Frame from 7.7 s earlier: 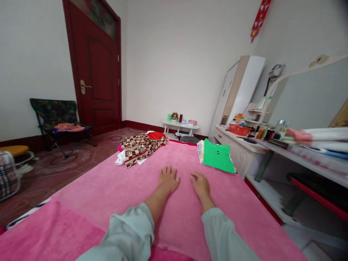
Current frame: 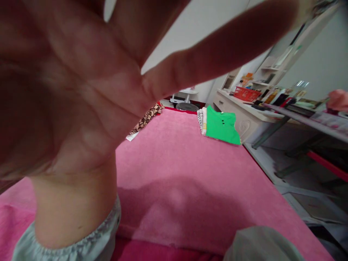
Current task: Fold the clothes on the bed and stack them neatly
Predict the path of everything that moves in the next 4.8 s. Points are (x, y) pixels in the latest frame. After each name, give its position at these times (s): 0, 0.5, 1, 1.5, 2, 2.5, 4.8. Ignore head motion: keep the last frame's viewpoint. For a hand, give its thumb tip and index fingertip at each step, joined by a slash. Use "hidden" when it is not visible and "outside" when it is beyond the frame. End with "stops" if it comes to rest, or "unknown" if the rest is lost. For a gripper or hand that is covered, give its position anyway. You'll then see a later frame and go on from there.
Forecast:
brown checkered shirt with red trim: (148, 118) (148, 118) (148, 118) (148, 118) (132, 118) (133, 118) (166, 140)

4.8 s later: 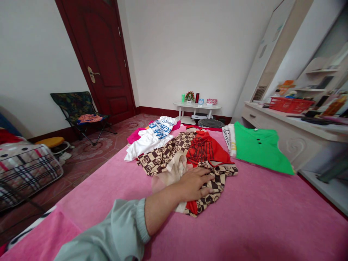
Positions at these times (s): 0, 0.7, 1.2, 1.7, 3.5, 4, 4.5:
brown checkered shirt with red trim: (188, 161) (187, 162) (188, 160) (201, 163) (200, 164) (202, 162) (196, 155)
left hand: (214, 192)/(216, 179) (213, 192)/(215, 178) (213, 193)/(217, 180) (181, 151)/(180, 149) (171, 184)/(179, 169) (181, 159)/(181, 152) (165, 136)/(157, 128)

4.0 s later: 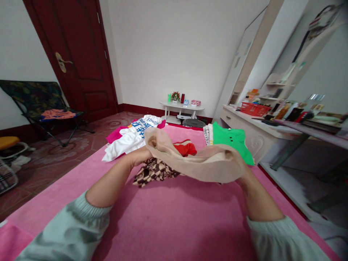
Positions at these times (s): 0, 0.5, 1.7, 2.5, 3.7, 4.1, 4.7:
brown checkered shirt with red trim: (182, 158) (178, 153) (173, 149) (171, 186) (189, 180) (185, 173) (176, 170)
left hand: (162, 156)/(163, 150) (148, 135)/(140, 126) (144, 150)/(144, 142) unknown
right hand: (215, 154)/(211, 154) (225, 144)/(229, 141) (209, 164)/(205, 161) (228, 219)/(237, 234) (239, 148)/(243, 148) (191, 135)/(188, 134) (171, 130)/(172, 126)

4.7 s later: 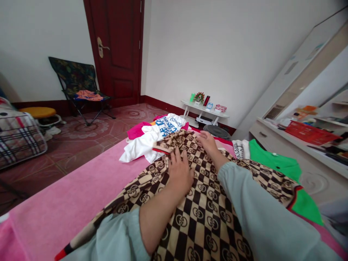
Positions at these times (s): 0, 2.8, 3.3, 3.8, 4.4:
brown checkered shirt with red trim: (198, 192) (195, 193) (213, 230) (209, 238) (200, 205)
left hand: (193, 170)/(186, 152) (112, 227)/(140, 218) unknown

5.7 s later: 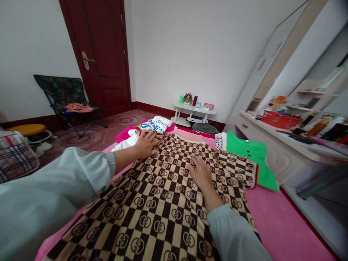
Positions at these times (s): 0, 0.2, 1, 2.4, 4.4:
left hand: (159, 153)/(160, 144) (150, 140)/(151, 135) (179, 147)/(177, 141) (169, 163)/(165, 153) (167, 174)/(168, 163)
right hand: (190, 164)/(192, 159) (190, 164)/(192, 159) (194, 163)/(202, 160) (186, 176)/(190, 166) (195, 182)/(200, 168)

